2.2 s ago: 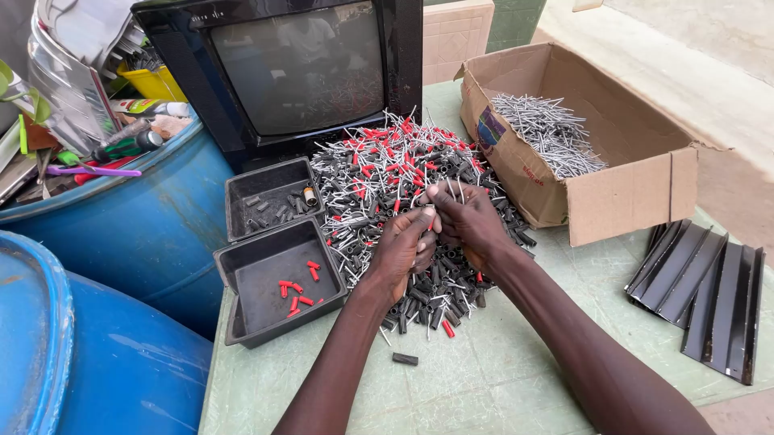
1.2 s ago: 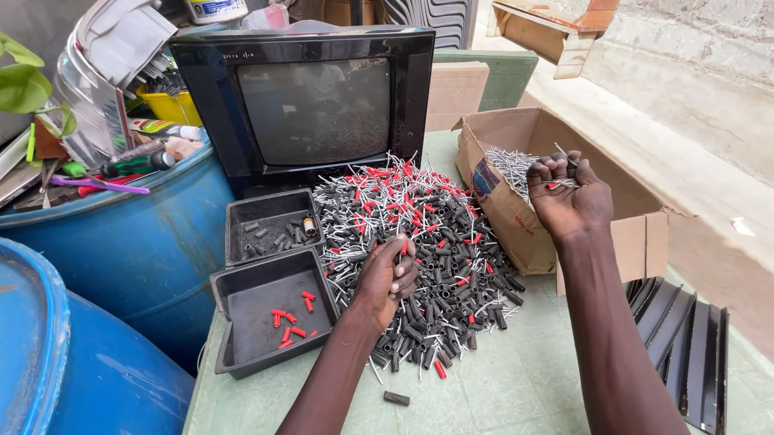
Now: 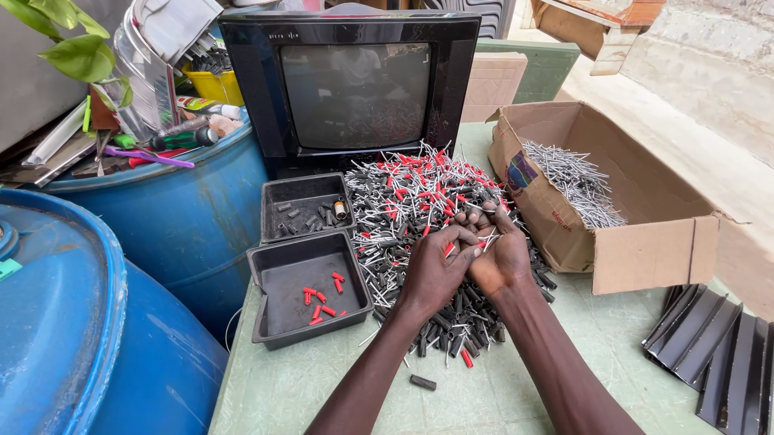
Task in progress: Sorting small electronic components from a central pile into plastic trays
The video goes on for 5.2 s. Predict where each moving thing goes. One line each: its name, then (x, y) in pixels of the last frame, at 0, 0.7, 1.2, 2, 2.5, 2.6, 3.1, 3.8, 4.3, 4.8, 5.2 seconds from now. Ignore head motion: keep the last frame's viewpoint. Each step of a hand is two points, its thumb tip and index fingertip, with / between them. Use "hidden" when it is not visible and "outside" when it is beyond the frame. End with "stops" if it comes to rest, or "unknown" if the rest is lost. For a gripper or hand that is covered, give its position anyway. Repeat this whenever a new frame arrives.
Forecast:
few red plastic sleeves: (449, 249) (420, 213) (391, 207) hidden hidden hidden hidden hidden hidden hidden hidden
small bunch of silver metal pins: hidden hidden hidden hidden hidden hidden hidden (474, 214) (463, 224) (457, 237) (403, 224)
left hand: (479, 249)/(484, 246) (420, 217)/(423, 216) (389, 209)/(397, 208) (329, 222)/(335, 233) (406, 241)/(417, 237) (411, 236)/(422, 232) (442, 231)/(445, 212) (460, 233)/(456, 244) (424, 231)/(437, 234) (437, 225)/(448, 224) (382, 206)/(408, 205)
right hand: (500, 205)/(485, 204) (572, 174)/(593, 161) (418, 253)/(415, 250) (614, 173)/(627, 160) (466, 237)/(464, 231) (465, 230)/(461, 221) (477, 197)/(474, 192) (491, 195)/(487, 195) (470, 232)/(462, 218) (439, 236)/(436, 241) (464, 212)/(457, 222)

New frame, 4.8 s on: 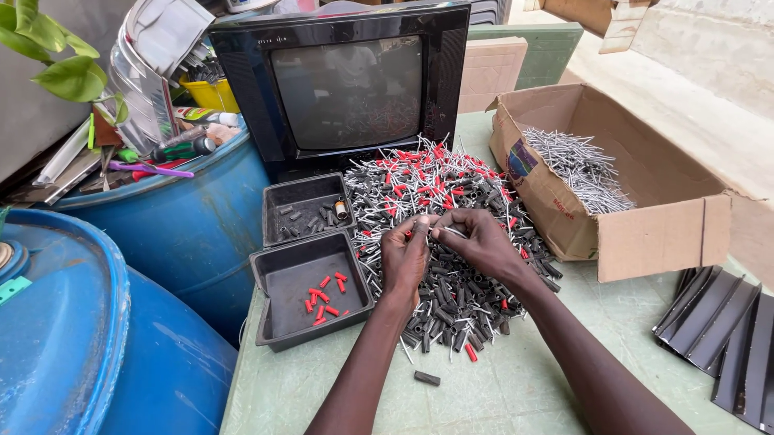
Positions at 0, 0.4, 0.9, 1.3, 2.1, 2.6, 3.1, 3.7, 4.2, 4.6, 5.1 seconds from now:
small bunch of silver metal pins: (447, 231) (395, 221) (413, 231) (416, 230) (412, 236) (426, 226) (414, 240) (403, 245) (402, 237) (428, 235) (460, 233)
left hand: (428, 220)/(439, 218) (372, 204)/(399, 202) (407, 214)/(429, 206) (408, 217)/(428, 211) (408, 214)/(425, 222) (415, 216)/(420, 220) (415, 220)/(419, 224) (384, 223)/(399, 224) (396, 213)/(406, 200) (444, 223)/(451, 211) (441, 206)/(435, 172)
right hand: (429, 232)/(427, 236) (454, 205)/(448, 215) (411, 246)/(415, 236) (416, 243)/(419, 242) (461, 198)/(435, 208) (452, 197)/(420, 215) (404, 173)/(399, 203) (414, 194)/(409, 189) (402, 245)/(409, 227) (443, 248)/(438, 233) (460, 222)/(448, 217)

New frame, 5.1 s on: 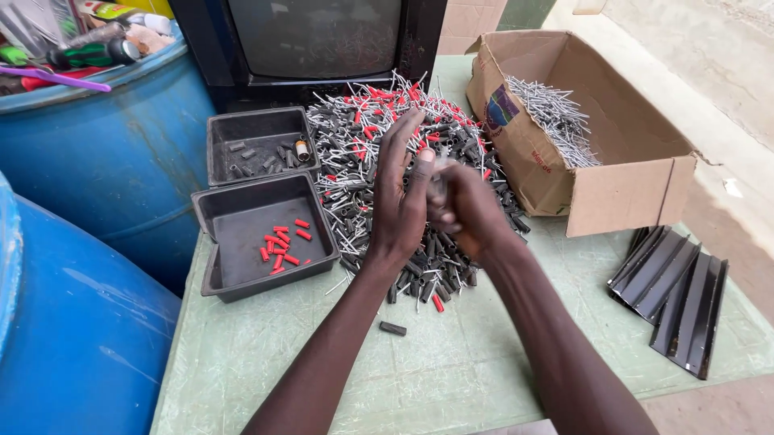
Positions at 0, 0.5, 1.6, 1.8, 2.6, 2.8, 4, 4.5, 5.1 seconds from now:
handful of black plastic sleeves: hidden hidden (469, 164) (473, 161) (468, 184) (486, 183) (471, 190) (493, 184) (475, 186)
handful of black plastic sleeves: hidden hidden hidden hidden hidden hidden (406, 186) (422, 209) (395, 190)
left hand: (427, 147)/(422, 109) (404, 193)/(416, 154) (420, 216)/(430, 205) (420, 216)/(427, 203) (426, 212)/(431, 190) (430, 205)/(440, 189) (427, 190)/(427, 192) (431, 223)/(438, 216) (389, 157)/(400, 187)
right hand: (439, 171)/(425, 165) (562, 106)/(572, 95) (455, 178)/(454, 152) (480, 155)/(472, 139) (440, 193)/(442, 192) (473, 161)/(464, 169) (445, 202)/(446, 200) (478, 159)/(473, 167) (451, 196)/(457, 189)

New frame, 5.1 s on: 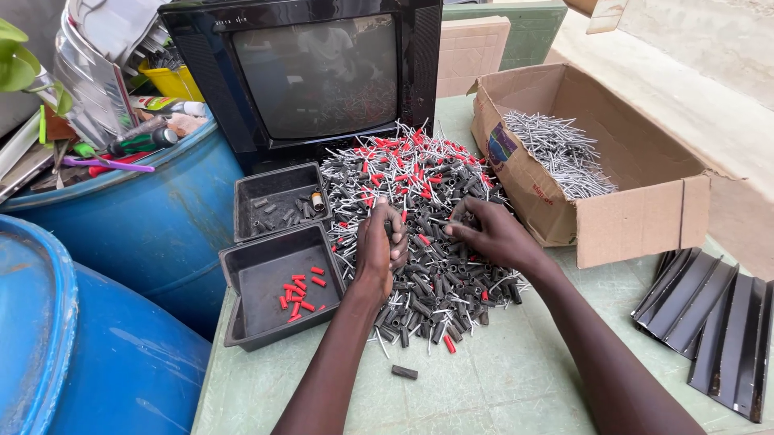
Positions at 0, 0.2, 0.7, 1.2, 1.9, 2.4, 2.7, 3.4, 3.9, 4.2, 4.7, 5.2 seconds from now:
handful of black plastic sleeves: (469, 221) (485, 219) (459, 224) (474, 213) (450, 234) (448, 229) (492, 201) (480, 220) (468, 246) (466, 245) (472, 236) (472, 245)
handful of black plastic sleeves: (391, 232) (406, 232) (396, 218) (381, 233) (398, 235) (390, 229) (387, 231) (400, 237) (408, 241) (417, 237) (426, 258) (424, 261)
left hand: (384, 202)/(395, 229) (422, 230)/(412, 230) (415, 211)/(415, 207) (380, 211)/(380, 219) (406, 247)/(414, 239) (410, 239)/(407, 230) (385, 211)/(392, 211) (446, 257)/(440, 256) (403, 222)/(413, 229) (433, 242)/(437, 247) (432, 266)/(438, 266) (427, 272)/(443, 264)
right hand: (447, 233)/(453, 225) (477, 181)/(466, 193) (439, 225)/(431, 220) (450, 208)/(449, 211) (439, 248)/(435, 228) (433, 232)/(429, 224) (501, 168)/(484, 180) (451, 231)/(448, 233) (453, 263)/(442, 255) (449, 262)/(448, 252) (454, 255)/(447, 250) (455, 262)/(450, 257)

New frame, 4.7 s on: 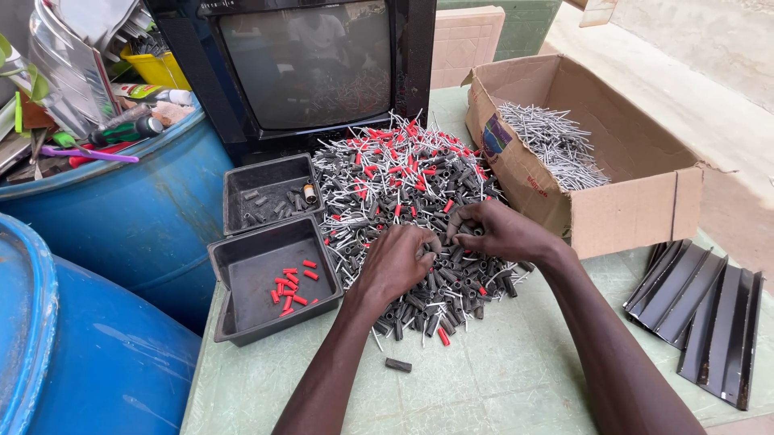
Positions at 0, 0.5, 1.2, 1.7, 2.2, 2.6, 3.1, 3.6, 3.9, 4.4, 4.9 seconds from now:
handful of black plastic sleeves: (469, 227) (469, 236) (472, 241) (495, 212) (471, 211) (481, 224) (477, 213) (465, 236) (453, 243) (390, 182) hidden
handful of black plastic sleeves: (423, 250) (421, 252) (424, 253) (433, 258) (404, 236) (391, 234) (404, 243) (393, 222) (383, 231) (262, 197) hidden
left hand: (429, 257)/(435, 258) (424, 263)/(440, 256) (431, 258)/(442, 258) (440, 263)/(450, 259) (407, 216)/(419, 217) (391, 215)/(395, 214) (412, 256)/(411, 255) (412, 223)/(416, 226) (379, 195)/(400, 212) (247, 174)/(262, 177) (222, 145)/(256, 159)
right hand: (451, 246)/(444, 242) (452, 254)/(447, 248) (457, 264)/(458, 250) (481, 177)/(482, 198) (448, 215)/(445, 210) (456, 198)/(456, 208) (462, 192)/(459, 197) (447, 256)/(452, 252) (443, 259)/(441, 255) (368, 148)/(362, 178) (260, 142)/(252, 162)

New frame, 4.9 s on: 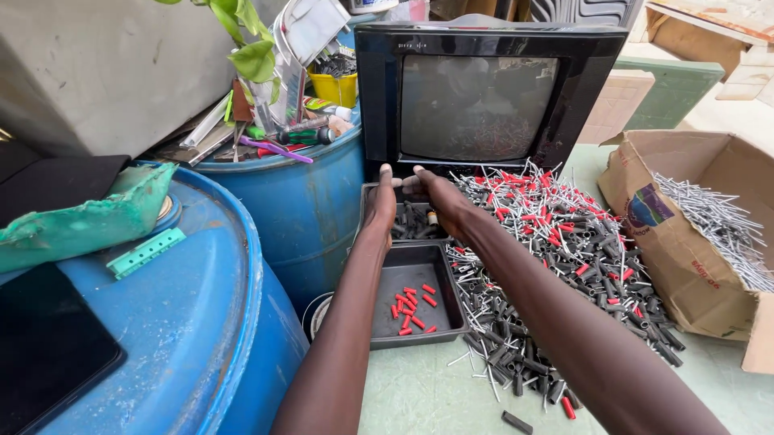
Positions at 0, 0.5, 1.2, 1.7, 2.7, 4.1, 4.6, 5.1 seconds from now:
small handful of black plastic sleeves: hidden hidden (591, 330) (611, 328) (590, 340) (652, 309) (626, 315) (653, 307)
small handful of black plastic sleeves: hidden hidden (542, 317) (549, 317) (531, 301) (565, 330) (536, 314) (536, 309)
left hand: (388, 166)/(403, 181) (536, 311)/(549, 298) (547, 337)/(547, 333) (554, 330)/(557, 324) (545, 280)/(551, 291) (578, 344)/(569, 345) (540, 291)/(547, 304) (548, 312)/(553, 318)
right hand: (414, 167)/(398, 183) (578, 299)/(565, 289) (571, 345)/(564, 331) (582, 346)/(571, 330) (587, 355)/(579, 340) (619, 284)/(629, 305) (601, 317)/(602, 314) (640, 270)/(623, 280)

